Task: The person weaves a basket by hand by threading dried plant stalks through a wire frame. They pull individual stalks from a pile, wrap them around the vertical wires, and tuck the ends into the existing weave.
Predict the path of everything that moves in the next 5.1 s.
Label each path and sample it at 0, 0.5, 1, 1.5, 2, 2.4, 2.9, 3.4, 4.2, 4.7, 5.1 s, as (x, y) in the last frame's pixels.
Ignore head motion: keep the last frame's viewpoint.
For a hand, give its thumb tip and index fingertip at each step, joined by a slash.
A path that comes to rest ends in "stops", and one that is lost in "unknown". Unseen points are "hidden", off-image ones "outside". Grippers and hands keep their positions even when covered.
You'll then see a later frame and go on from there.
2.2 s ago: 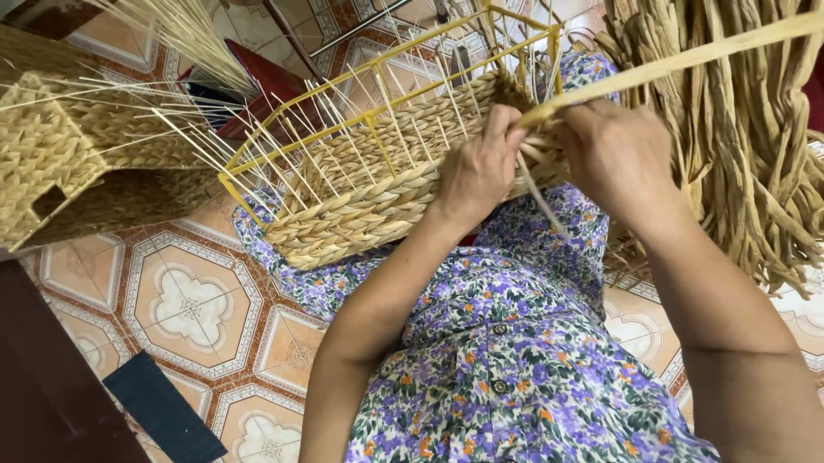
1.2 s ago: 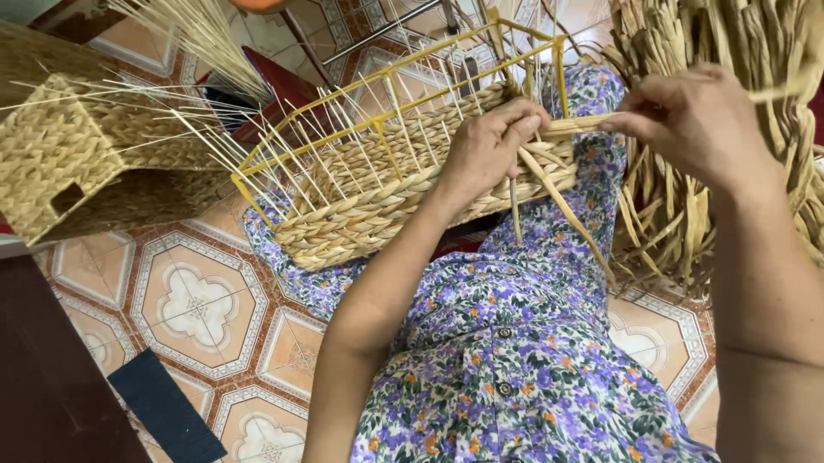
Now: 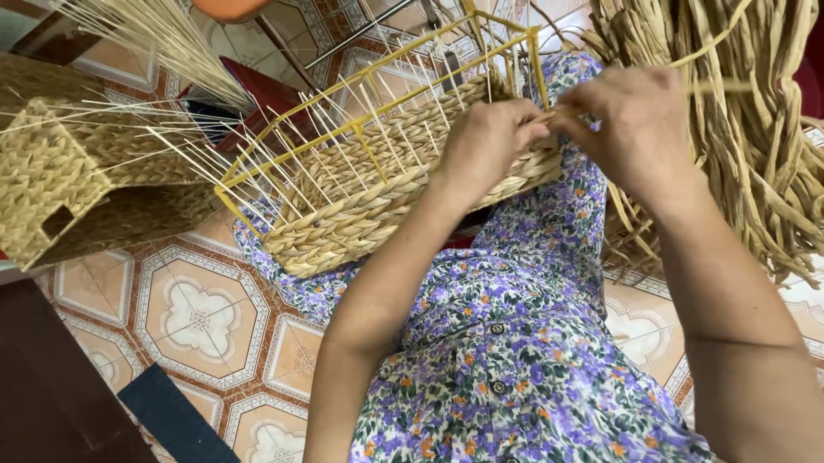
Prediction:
half-woven basket with yellow wire frame: (386, 157) (386, 161) (384, 162) (388, 164) (383, 164) (385, 162) (374, 164) (435, 132) (379, 183) (371, 195) (379, 186)
wide dried plant stalk: (669, 75) (660, 75) (669, 74) (669, 96) (595, 136) (639, 84) (584, 34) (405, 89) (500, 183) (465, 270) (433, 230)
thin dried plant stalk: (522, 115) (530, 73) (518, 33) (494, 44) (619, 73) (597, 72) (569, 70) (502, 107) (442, 287) (451, 339) (410, 328)
left hand: (550, 135)/(544, 127) (533, 120)/(517, 115) (530, 108)/(523, 121) (505, 112)/(509, 98) (533, 112)/(535, 96) (519, 115)/(532, 108) (535, 93)/(524, 87) (322, 185)/(297, 186) (317, 252)/(302, 250) (303, 271)/(293, 267) (318, 253)/(317, 247)
right hand: (552, 117)/(572, 106) (538, 93)/(542, 86) (543, 102)/(530, 75) (563, 101)/(560, 89) (640, 69)/(614, 70) (597, 100)/(600, 89) (586, 71)/(580, 66) (587, 112)/(550, 56) (501, 220)/(496, 202) (314, 247)/(289, 225) (375, 310)/(361, 291)

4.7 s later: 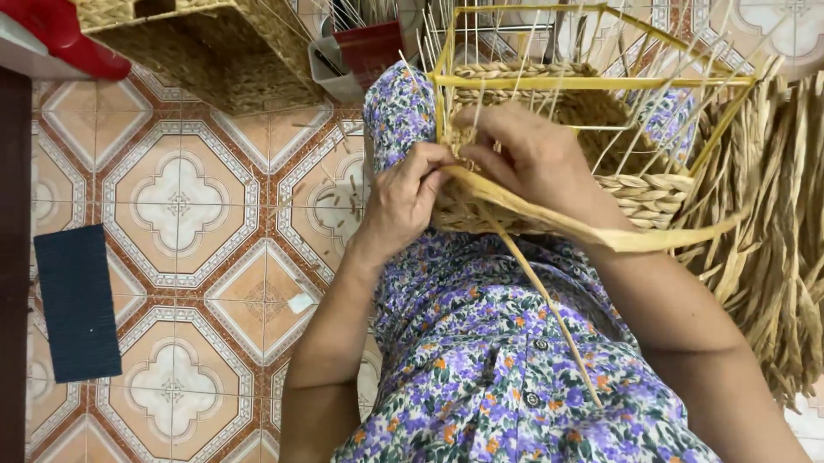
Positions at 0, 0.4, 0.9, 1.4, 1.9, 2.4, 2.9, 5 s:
half-woven basket with yellow wire frame: (573, 122) (573, 122) (578, 129) (575, 132) (571, 134) (572, 135) (576, 145) (586, 133)
wide dried plant stalk: (599, 237) (581, 190) (641, 217) (656, 219) (637, 279) (541, 223) (597, 234) (597, 234)
thin dried plant stalk: (541, 296) (510, 266) (527, 295) (553, 212) (529, 147) (535, 184) (603, 189) (603, 189)
left hand: (444, 165)/(441, 155) (465, 157)/(466, 151) (465, 156)/(476, 153) (485, 190)/(491, 184) (479, 170)/(484, 170) (499, 177)/(507, 175) (445, 177)/(442, 148) (449, 173)/(449, 162)
right hand: (477, 145)/(474, 111) (527, 222)/(520, 200) (507, 226)/(506, 200) (503, 191)/(503, 178) (503, 206)/(503, 203) (538, 194)/(561, 188) (744, 194)/(735, 198) (795, 226)/(812, 216)

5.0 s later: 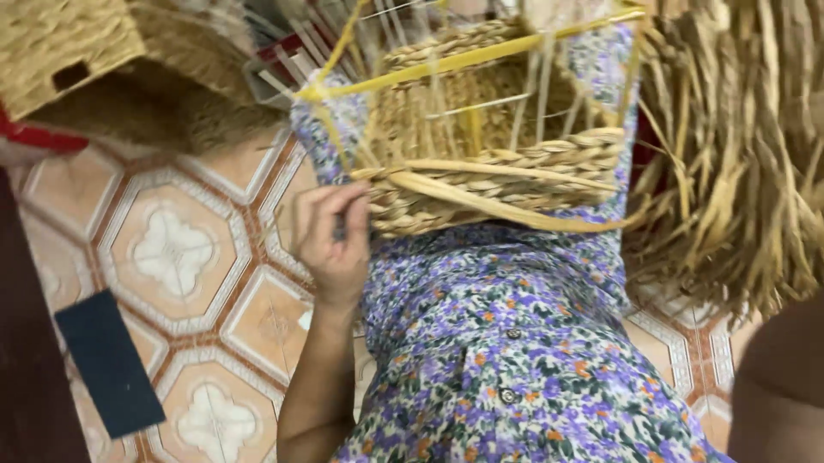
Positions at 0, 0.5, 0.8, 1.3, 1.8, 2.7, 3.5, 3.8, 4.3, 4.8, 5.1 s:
half-woven basket with yellow wire frame: (483, 118) (457, 125) (461, 123) (460, 122) (462, 120) (465, 123) (463, 121) (462, 121) (462, 124) (463, 125) (455, 127)
wide dried plant stalk: (515, 215) (574, 191) (573, 193) (454, 212) (548, 101) (489, 174) (492, 191) (566, 155) (517, 239) (511, 243) (483, 217)
thin dried plant stalk: (502, 171) (416, 178) (415, 177) (449, 176) (624, 177) (498, 248) (596, 103) (548, 146) (551, 140) (487, 172) (519, 172)
left hand: (362, 194)/(356, 185) (394, 186)/(383, 175) (399, 203)/(391, 198) (393, 169)/(379, 159) (408, 170)/(399, 163) (421, 170)/(431, 168) (452, 169)/(438, 166) (421, 182)/(426, 173) (460, 168)/(456, 160) (427, 163)/(429, 148) (445, 190)/(431, 137)
right hand: (689, 171)/(700, 158) (431, 183)/(432, 169) (414, 197)/(407, 162) (441, 224)/(450, 200) (449, 200)/(441, 190) (517, 179)/(529, 165) (497, 199)/(484, 191) (446, 168)/(449, 143) (478, 212)/(478, 196) (522, 178)/(543, 174) (509, 247)/(524, 231)

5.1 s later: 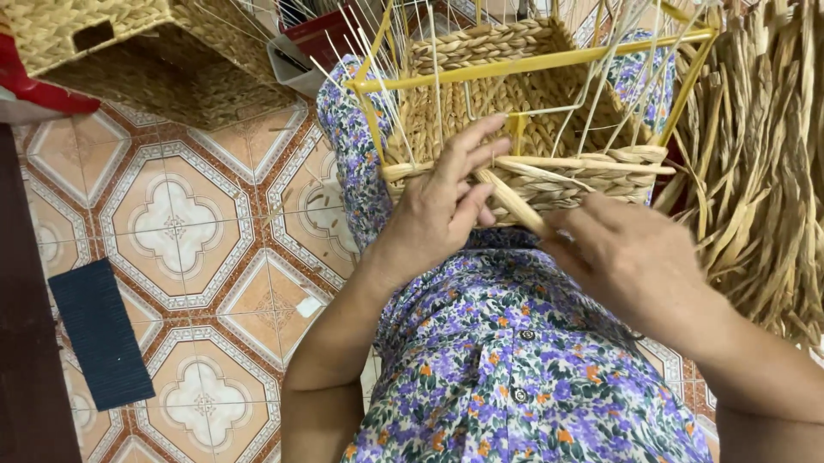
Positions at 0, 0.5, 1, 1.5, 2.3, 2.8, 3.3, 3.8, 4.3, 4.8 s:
wide dried plant stalk: (521, 210) (671, 79) (504, 69) (276, 147) (425, 97) (497, 118) (617, 117) (747, 119) (690, 169) (708, 173)
thin dried plant stalk: (579, 163) hidden hidden hidden (571, 197) (576, 194) (565, 205) (565, 205) (565, 205) (542, 198)
left hand: (497, 174)/(490, 118) (519, 216)/(494, 207) (507, 198)/(494, 164) (498, 154)/(494, 138) (506, 152)/(502, 140) (503, 158)/(501, 146) (479, 166)/(472, 144) (431, 166)/(430, 153) (466, 190)/(486, 171) (495, 174)/(529, 143)
right hand: (550, 242)/(568, 227) (525, 166)/(526, 146) (520, 166)/(518, 141) (544, 137)/(527, 118) (610, 134)/(587, 110) (627, 99)/(623, 96) (700, 127)/(705, 128) (812, 136)/(790, 141) (741, 192)/(713, 194) (569, 222)/(576, 203)

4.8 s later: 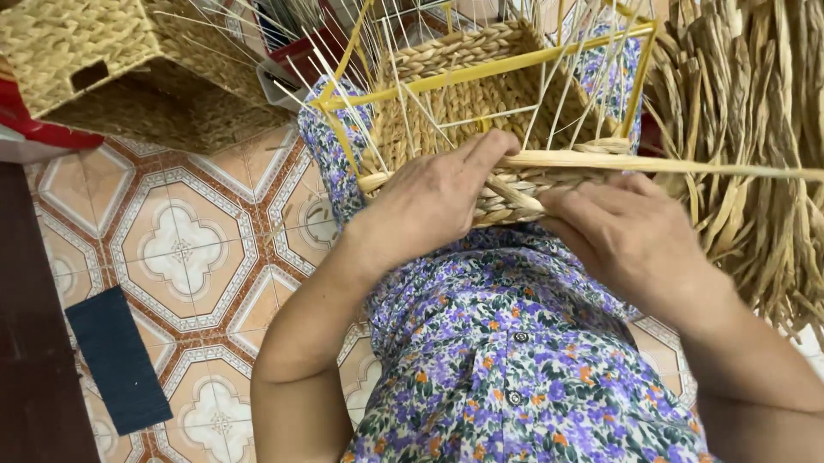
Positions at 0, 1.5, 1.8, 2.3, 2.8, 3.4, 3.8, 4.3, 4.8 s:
wide dried plant stalk: (682, 166) (613, 229) (615, 232) (677, 171) (627, 95) (662, 159) (714, 147) (720, 130) (721, 115)
left hand: (476, 178)/(504, 146) (533, 163)/(553, 138) (524, 149)/(540, 131) (554, 167)/(557, 149) (529, 143)/(531, 138) (556, 148)/(566, 149) (537, 156)/(540, 104) (564, 150)/(560, 142) (566, 145)/(562, 140)
right hand: (551, 221)/(556, 202) (557, 162)/(594, 124) (619, 157)/(650, 151) (607, 160)/(617, 159) (607, 110)/(594, 108) (655, 159)/(674, 142) (586, 215)/(619, 175) (618, 180)/(618, 169) (631, 175)/(616, 177)

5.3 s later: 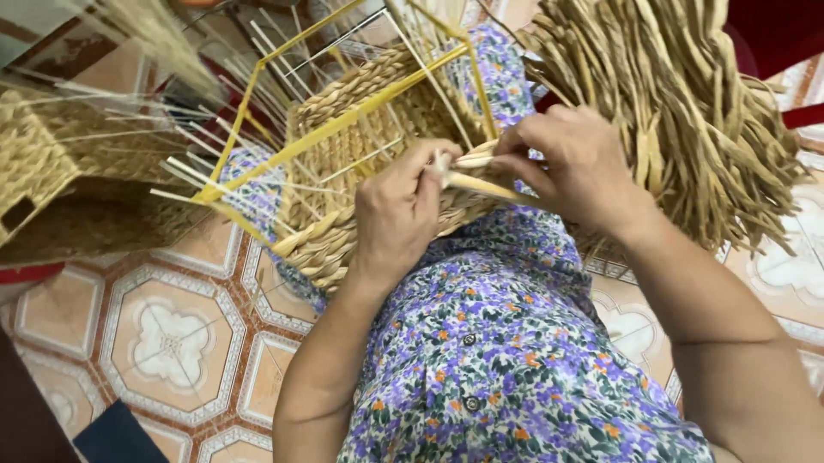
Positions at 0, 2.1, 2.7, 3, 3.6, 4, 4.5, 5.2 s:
wide dried plant stalk: (502, 193) (551, 198) (494, 188) (479, 187) (500, 177) (527, 64) (590, 77) (568, 107)
left hand: (438, 158)/(454, 150) (429, 196)/(424, 176) (459, 183)/(452, 168) (454, 194)/(453, 185) (463, 160)/(460, 140) (456, 153)/(452, 150) (474, 140)/(462, 137) (452, 169)/(443, 132)

